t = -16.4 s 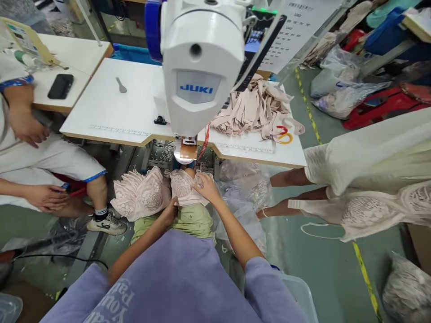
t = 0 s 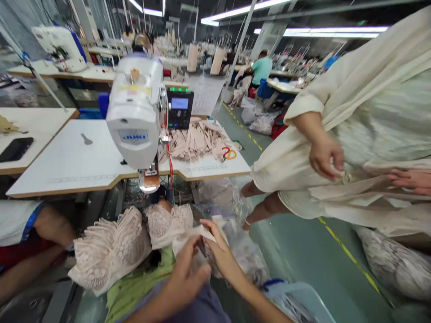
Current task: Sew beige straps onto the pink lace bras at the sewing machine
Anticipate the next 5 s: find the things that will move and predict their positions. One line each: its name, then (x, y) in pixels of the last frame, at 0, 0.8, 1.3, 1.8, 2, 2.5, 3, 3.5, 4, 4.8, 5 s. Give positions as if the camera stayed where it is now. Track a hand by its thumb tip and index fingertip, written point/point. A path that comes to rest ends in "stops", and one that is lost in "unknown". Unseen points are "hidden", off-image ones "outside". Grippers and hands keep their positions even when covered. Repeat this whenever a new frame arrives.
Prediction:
pink lace bra with beige straps: (197, 247) (162, 238) (141, 250) (145, 241) (142, 243) (142, 254) (145, 252) (144, 253) (145, 253) (156, 246) (170, 243)
left hand: (206, 268)/(204, 239) (135, 214)/(140, 209) (102, 209)/(110, 202) (104, 221)/(113, 213) (107, 223)/(115, 216) (125, 231)/(134, 224) (134, 232)/(142, 226) (131, 230)/(133, 234) (132, 228)/(134, 231) (149, 220)/(151, 227) (166, 212)/(168, 218)
right hand: (206, 234)/(201, 221) (179, 237)/(178, 220) (127, 295)/(122, 287) (149, 279)/(151, 271) (146, 280)/(147, 272) (141, 232)/(139, 226) (136, 229)/(134, 224) (137, 229)/(139, 230) (136, 229)/(139, 230) (152, 220)/(153, 219) (167, 213)/(169, 211)

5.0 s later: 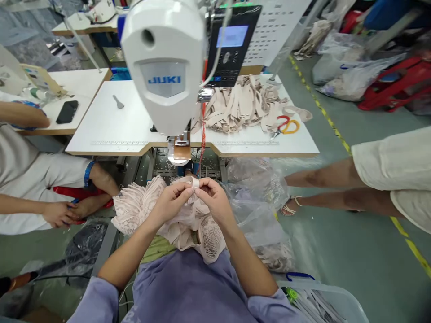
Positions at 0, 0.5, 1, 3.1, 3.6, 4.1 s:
pink lace bra with beige straps: (197, 223) (223, 222) (228, 223) (224, 192) (195, 202) (162, 213)
left hand: (194, 189)/(195, 195) (235, 183)/(233, 189) (241, 184)/(238, 191) unknown
right hand: (195, 190)/(197, 188) (234, 186)/(233, 181) (239, 187)/(240, 182) (216, 227)/(219, 219) unknown

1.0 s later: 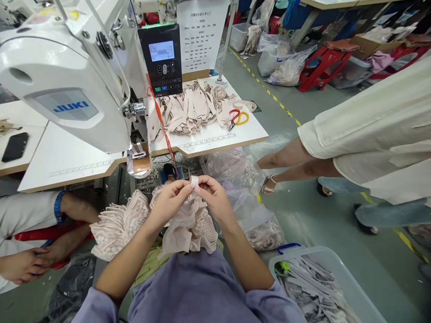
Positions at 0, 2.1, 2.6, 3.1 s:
pink lace bra with beige straps: (191, 224) (195, 193) (168, 211) (135, 233)
right hand: (195, 188)/(196, 183) (193, 230)/(196, 221) unknown

